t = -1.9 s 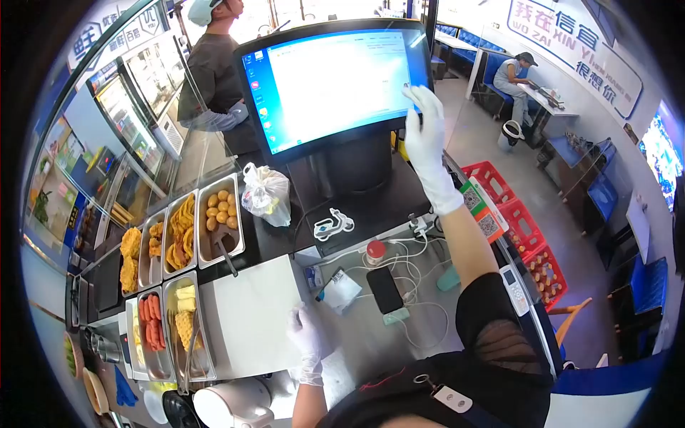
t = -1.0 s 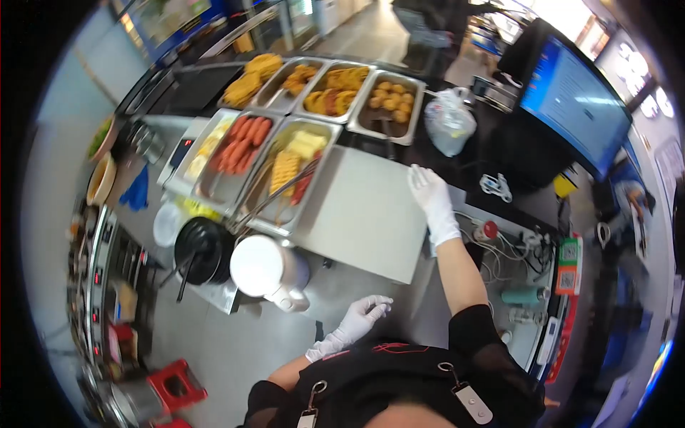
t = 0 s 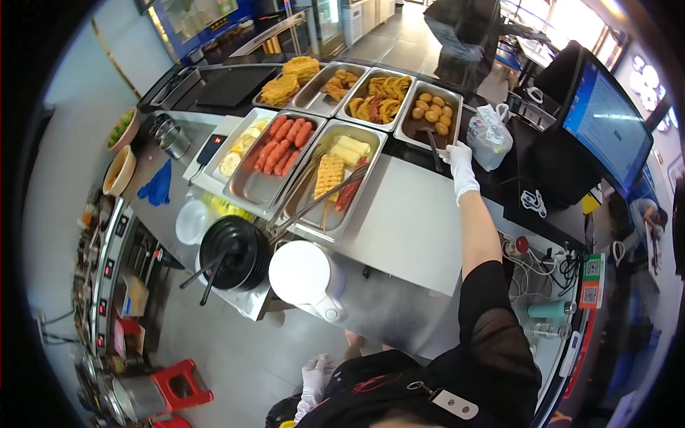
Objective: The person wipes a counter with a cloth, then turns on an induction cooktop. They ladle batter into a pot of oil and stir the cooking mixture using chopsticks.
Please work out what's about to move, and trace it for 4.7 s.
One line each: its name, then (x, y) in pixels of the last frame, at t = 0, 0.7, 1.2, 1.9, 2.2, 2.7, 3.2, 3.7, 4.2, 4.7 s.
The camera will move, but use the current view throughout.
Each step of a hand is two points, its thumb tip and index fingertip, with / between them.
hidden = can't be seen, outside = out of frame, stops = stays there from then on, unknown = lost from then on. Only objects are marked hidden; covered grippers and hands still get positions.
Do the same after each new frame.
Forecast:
blue wiping cloth: (156, 186) (156, 186) (156, 186) (156, 186) (156, 186) (156, 186) (156, 186) (154, 187) (147, 194) (141, 187)
left hand: (323, 357)/(330, 356) (314, 339)/(321, 340) (325, 348)/(327, 347) (342, 394)/(344, 392) (348, 390)/(352, 385) (230, 383)/(238, 379) (175, 379)/(181, 374) (128, 312)/(132, 312) (145, 213)/(144, 205) (122, 200)/(120, 198)
right hand: (446, 145)/(447, 140) (440, 143)/(438, 138) (447, 219)/(444, 215) (420, 378)/(413, 379) (396, 397)/(391, 395) (240, 400)/(243, 398) (129, 316)/(130, 318) (160, 203)/(162, 198) (153, 220)/(155, 220) (145, 180)/(146, 172)

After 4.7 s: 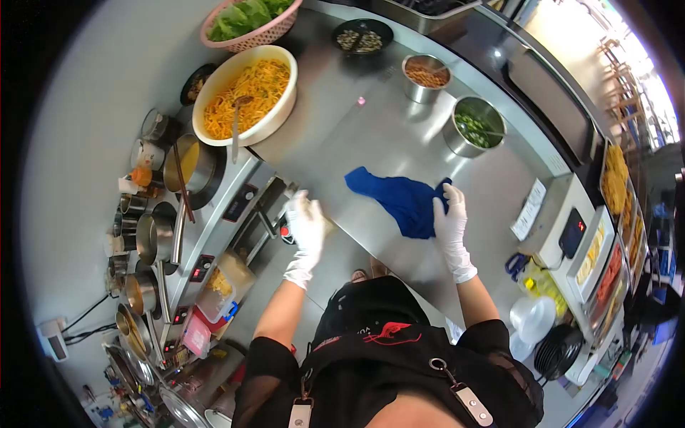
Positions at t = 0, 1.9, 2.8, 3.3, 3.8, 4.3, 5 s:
blue wiping cloth: (407, 201) (327, 142) (462, 198) (453, 213) (443, 219) (419, 231) (419, 231)
long flat metal strip: (326, 144) (307, 128) (332, 115) (332, 112) (332, 112) hidden hidden
left hand: (317, 201)/(307, 192) (239, 165)/(239, 168) (279, 149)/(280, 146) (418, 90)/(422, 87) (311, 307)/(315, 306) (325, 400)/(327, 399) outside
right hand: (438, 200)/(446, 186) (307, 165)/(297, 155) (447, 197)/(467, 188) (482, 136)/(489, 134) (422, 223)/(429, 201) (344, 291)/(345, 275) outside/(283, 424)

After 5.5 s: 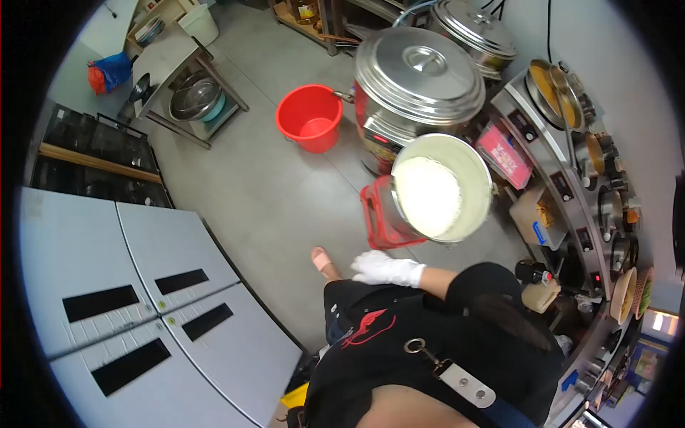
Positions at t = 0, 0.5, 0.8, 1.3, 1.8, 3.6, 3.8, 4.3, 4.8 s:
left hand: (320, 330)/(322, 334) (212, 221)/(216, 225) (208, 205)/(208, 210) (191, 138)/(190, 143) (222, 45)/(222, 48) (236, 10)/(234, 13) (233, 1)/(232, 3) (234, 6)/(232, 9) outside
right hand: (357, 279)/(360, 268) (356, 234)/(365, 239) (304, 173)/(314, 178) (267, 85)/(275, 90) (281, 83)/(285, 89) outside outside outside outside

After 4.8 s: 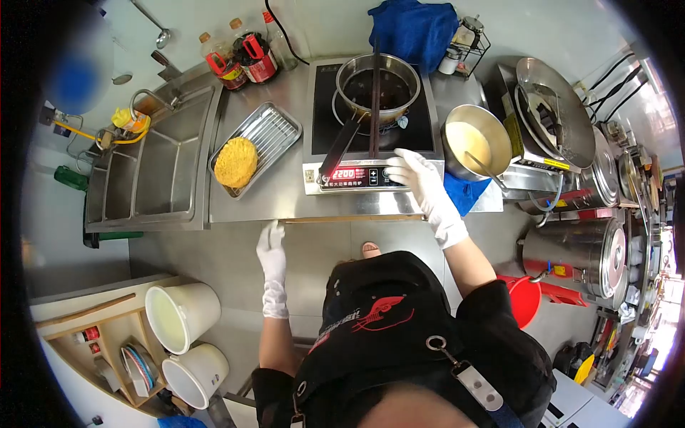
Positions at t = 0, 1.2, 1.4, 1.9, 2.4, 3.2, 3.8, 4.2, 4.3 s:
long dark chopsticks: (376, 102) (459, 115) (477, 111) (463, 94) (496, 116) (458, 112) (478, 85) (467, 69) (459, 55)
left hand: (276, 229)/(278, 223) (319, 156)/(323, 141) (308, 153)/(313, 141) (258, 186)/(267, 183) (280, 205)/(287, 201) (275, 202)/(283, 199) (292, 220)/(299, 215) stops
right hand: (407, 154)/(396, 152) (482, 129)/(476, 119) (513, 113)/(502, 109) (510, 105)/(499, 96) (537, 160)/(522, 139) (498, 141)/(493, 131) (504, 80)/(501, 76) (478, 52)/(475, 51) (453, 36)/(450, 37)

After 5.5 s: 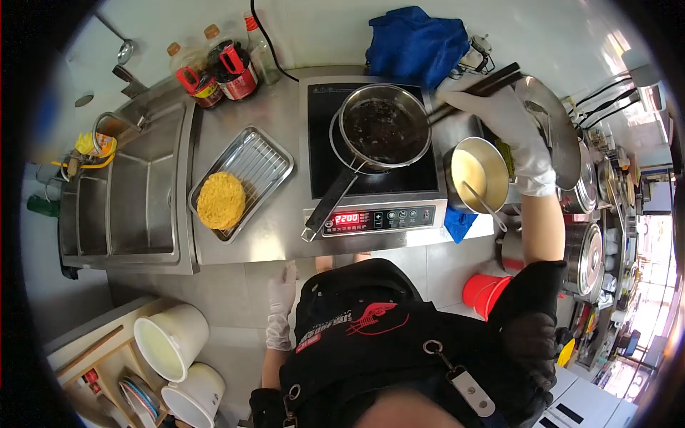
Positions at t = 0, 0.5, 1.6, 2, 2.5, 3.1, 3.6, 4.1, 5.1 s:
long dark chopsticks: (471, 94) (475, 89) (459, 83) (479, 77) (475, 76) (437, 60) (425, 61) (428, 59) (478, 88)
left hand: (293, 268)/(294, 264) (298, 265)/(300, 267) (299, 266)/(300, 265) (300, 265)/(300, 266) (301, 266)/(301, 268) (301, 266)/(301, 268) (299, 267)/(301, 270) (299, 267)/(300, 269) (307, 264)/(304, 264)
right hand: (451, 96)/(446, 95) (478, 77)/(470, 73) (448, 74)/(448, 77) (469, 63)/(467, 65) (472, 58)/(471, 62) (421, 50)/(422, 53) (413, 49)/(414, 53) (415, 47)/(416, 52) (475, 71)/(471, 75)

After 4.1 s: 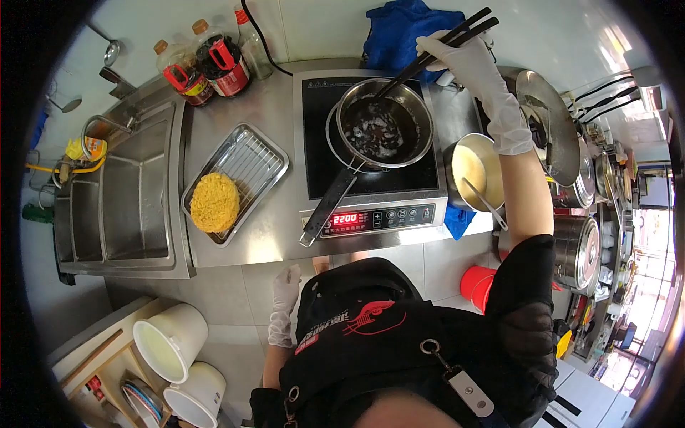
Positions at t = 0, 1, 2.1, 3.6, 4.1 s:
long dark chopsticks: (433, 56) (486, 88) (479, 82) (483, 98) (541, 184)
left hand: (297, 269)/(298, 270) (305, 265)/(303, 265) (307, 267)/(306, 266) (326, 275)/(324, 270) (344, 268)/(344, 263)
right hand: (421, 42)/(421, 47) (484, 70)/(479, 73) (473, 67)/(470, 68) (470, 88)/(471, 91) (536, 180)/(535, 175)

